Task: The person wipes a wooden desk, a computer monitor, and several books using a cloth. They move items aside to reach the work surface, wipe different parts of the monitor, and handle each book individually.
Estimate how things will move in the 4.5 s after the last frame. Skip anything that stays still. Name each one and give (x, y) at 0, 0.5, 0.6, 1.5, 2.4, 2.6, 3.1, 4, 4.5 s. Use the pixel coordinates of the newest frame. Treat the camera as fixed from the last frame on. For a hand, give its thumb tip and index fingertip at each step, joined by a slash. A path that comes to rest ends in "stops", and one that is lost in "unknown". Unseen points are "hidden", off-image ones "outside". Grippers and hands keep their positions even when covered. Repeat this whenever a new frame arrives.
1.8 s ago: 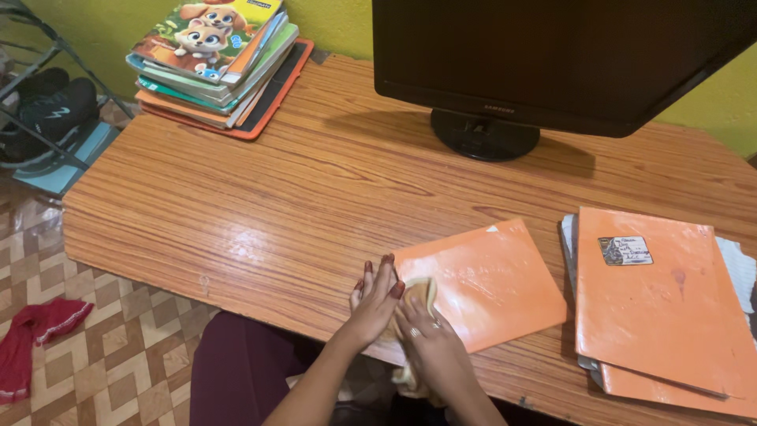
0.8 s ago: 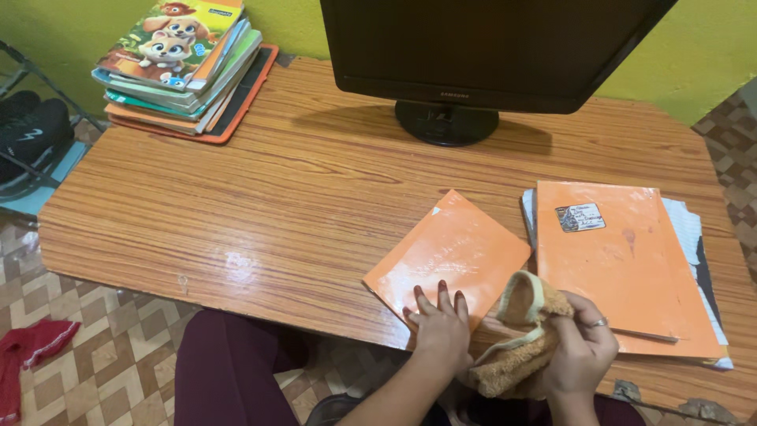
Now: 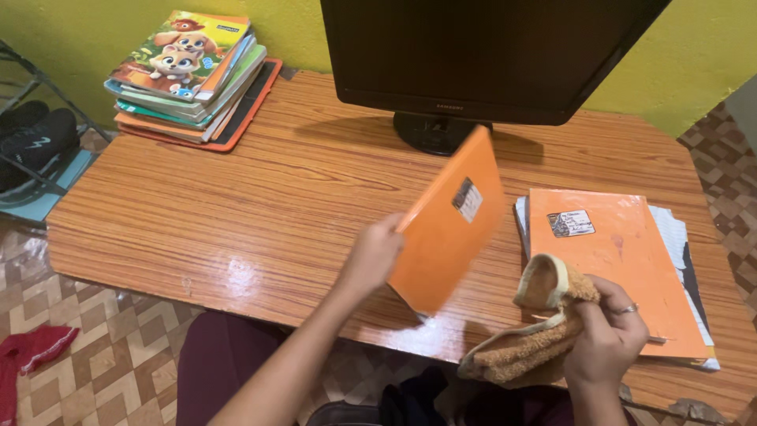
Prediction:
orange cloth with cream trim: (538, 325) (508, 310) (483, 312) (424, 252) (431, 334) (426, 343) (450, 346) (525, 354) (615, 332)
orange notebook with label: (447, 222) (426, 278) (420, 278) (416, 262) (421, 272) (420, 274) (423, 274) (499, 251) (613, 238)
left hand: (395, 245)/(408, 231) (365, 291)/(367, 272) (371, 303)/(367, 267) (376, 311)/(368, 274) (360, 293)/(371, 277) (373, 302)/(371, 279) (377, 305)/(375, 275) (440, 258)/(443, 237) (543, 253)/(531, 229)
right hand: (582, 302)/(584, 278) (532, 268)/(535, 239) (485, 263)/(488, 234) (377, 232)/(380, 214) (372, 343)/(375, 315) (395, 361)/(369, 343) (471, 356)/(455, 345) (558, 294)/(558, 286) (655, 271)/(674, 256)

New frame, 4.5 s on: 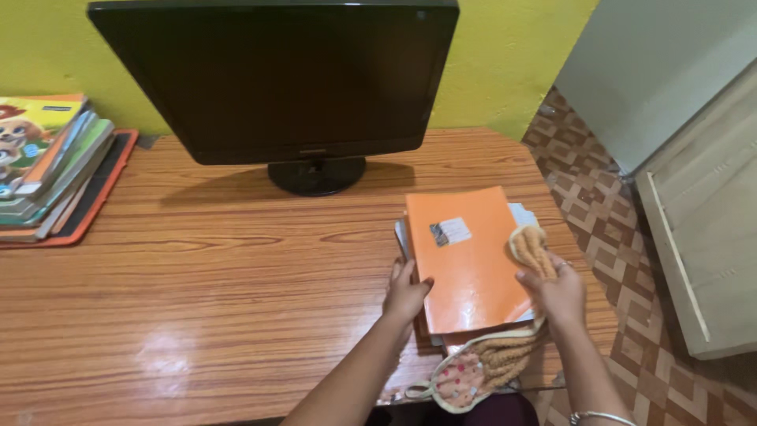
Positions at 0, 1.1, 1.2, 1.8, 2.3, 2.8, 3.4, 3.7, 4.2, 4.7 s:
orange cloth with cream trim: (503, 337) (376, 221) (363, 195) (371, 70) (221, 71) (363, 73) (404, 64) (278, 62) (161, 66) (417, 50)
orange notebook with label: (470, 258) (418, 191) stops
left hand: (431, 275)/(417, 253) (342, 236)/(356, 228) (348, 233)/(360, 211) (202, 72)/outside (201, 73)/(189, 20) (183, 70)/(189, 8) (162, 88)/(111, 39) (142, 75)/(100, 36) (69, 4)/(62, 15) (310, 72)/outside
right hand: (522, 273)/(535, 254) (379, 218)/(410, 175) (365, 192)/(387, 148) (361, 61)/outside (223, 65)/(202, 11) (382, 64)/(365, 21) (384, 72)/(401, 6) (235, 92)/(234, 19) (195, 80)/(168, 26) (393, 88)/(407, 22)

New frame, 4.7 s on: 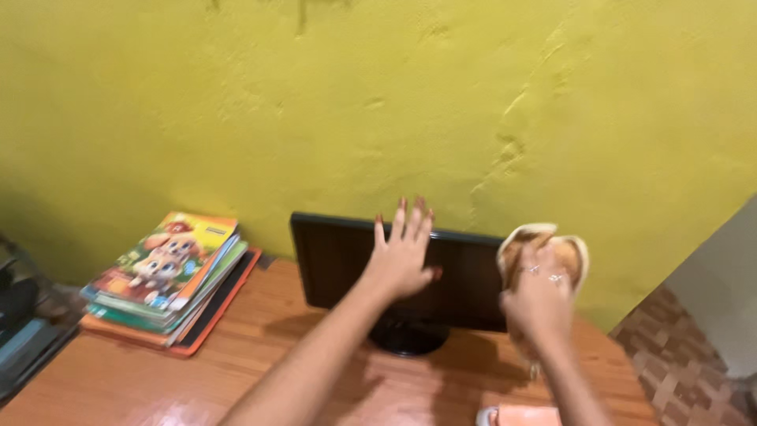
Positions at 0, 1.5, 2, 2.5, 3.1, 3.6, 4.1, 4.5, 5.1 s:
orange cloth with cream trim: (538, 270) (509, 338) (509, 351) (505, 362) (520, 362) (468, 355) (457, 363) (431, 366) (338, 359)
left hand: (443, 272)/(433, 212) (427, 294)/(449, 230) (427, 295)/(443, 234) (427, 291)/(446, 230) (428, 289)/(447, 230) stops
right hand: (510, 294)/(532, 244) (537, 304)/(538, 288) (537, 308)/(523, 313) (533, 302)/(519, 301) (519, 320)/(505, 317) (443, 316)/(478, 313) (410, 342)/(416, 345) (396, 344)/(408, 335) (394, 338)/(414, 327)

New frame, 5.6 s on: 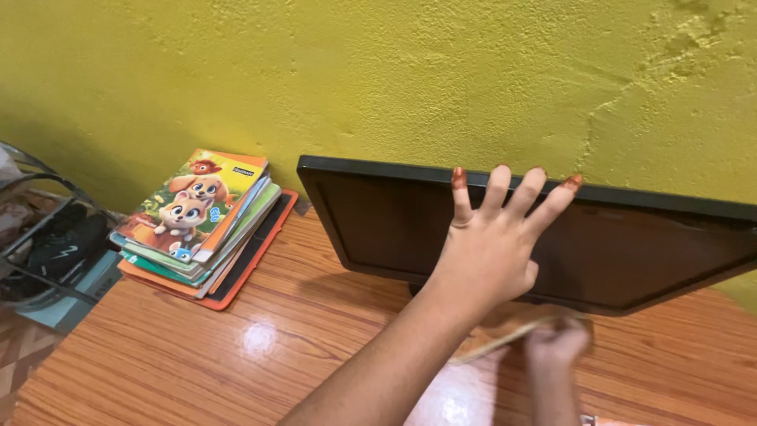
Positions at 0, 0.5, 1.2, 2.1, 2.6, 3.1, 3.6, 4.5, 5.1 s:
orange cloth with cream trim: (520, 327) (432, 307) (308, 279) (527, 224) (331, 222) (712, 285) (377, 249) (476, 301) (477, 260)
left hand: (517, 253)/(573, 182) (525, 245)/(583, 180) (531, 226)/(583, 177) (325, 101)/(299, 81) (294, 145)/(309, 149) (377, 152)/(371, 154) (373, 156)/(364, 179) (371, 158)/(361, 180) (366, 156)/(356, 172)
right hand: (569, 310)/(569, 295) (528, 276)/(511, 250) (449, 254)/(452, 242) (530, 164)/(531, 117) (340, 222)/(348, 175) (636, 223)/(725, 224) (331, 242)/(346, 213) (440, 311)/(428, 293) (396, 253)/(416, 233)

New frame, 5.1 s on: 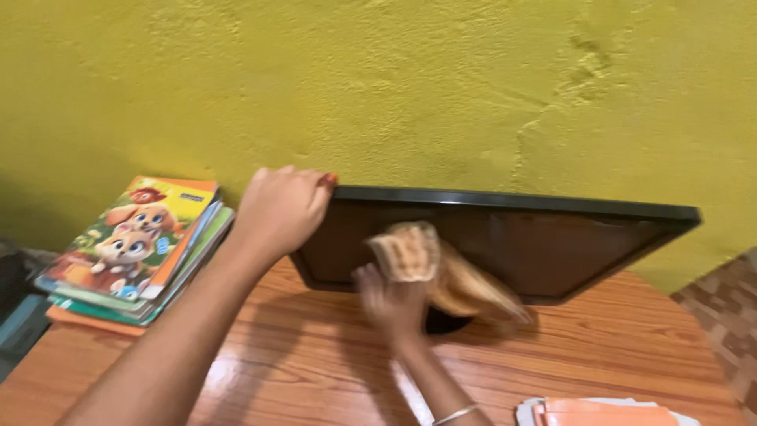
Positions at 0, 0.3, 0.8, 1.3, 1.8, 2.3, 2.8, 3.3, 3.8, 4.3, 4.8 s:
orange cloth with cream trim: (440, 270) (396, 251) (668, 302) (529, 339) (345, 347) (345, 346) (369, 337) (318, 311) (449, 337) (456, 352) (301, 337)
right hand: (364, 270)/(381, 248) (397, 259)/(403, 234) (582, 261)/(640, 250) (476, 310)/(500, 305) (294, 317)/(323, 282) (355, 318)/(364, 307) (351, 286)/(355, 283) (372, 297)/(374, 288) (514, 293)/(510, 285) (486, 302)/(488, 306) (315, 303)/(310, 296)

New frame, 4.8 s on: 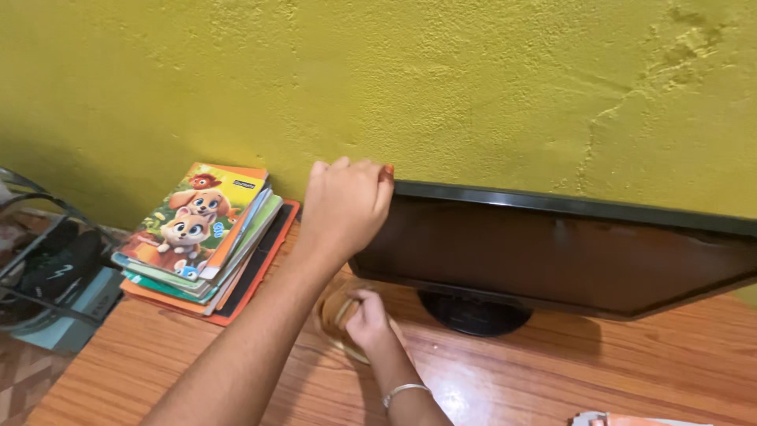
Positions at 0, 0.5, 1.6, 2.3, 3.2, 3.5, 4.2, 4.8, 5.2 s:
orange cloth with cream trim: (343, 322) (462, 371) (482, 339) (485, 330) (513, 343) (490, 365) (485, 367) outside outside
left hand: (390, 171)/(375, 188) (422, 248)/(397, 205) (452, 341)/(449, 306) (468, 342)/(455, 306) (465, 340)/(453, 307) (463, 340)/(451, 304) (462, 337)/(442, 296) outside/(428, 413) outside
right hand: (357, 289)/(351, 282) (491, 344)/(501, 320) (470, 336)/(488, 309) (508, 280)/(513, 287) (519, 267)/(515, 250) (506, 304)/(508, 301) (463, 327)/(452, 309) (461, 397)/(448, 382) (539, 401)/(532, 375)

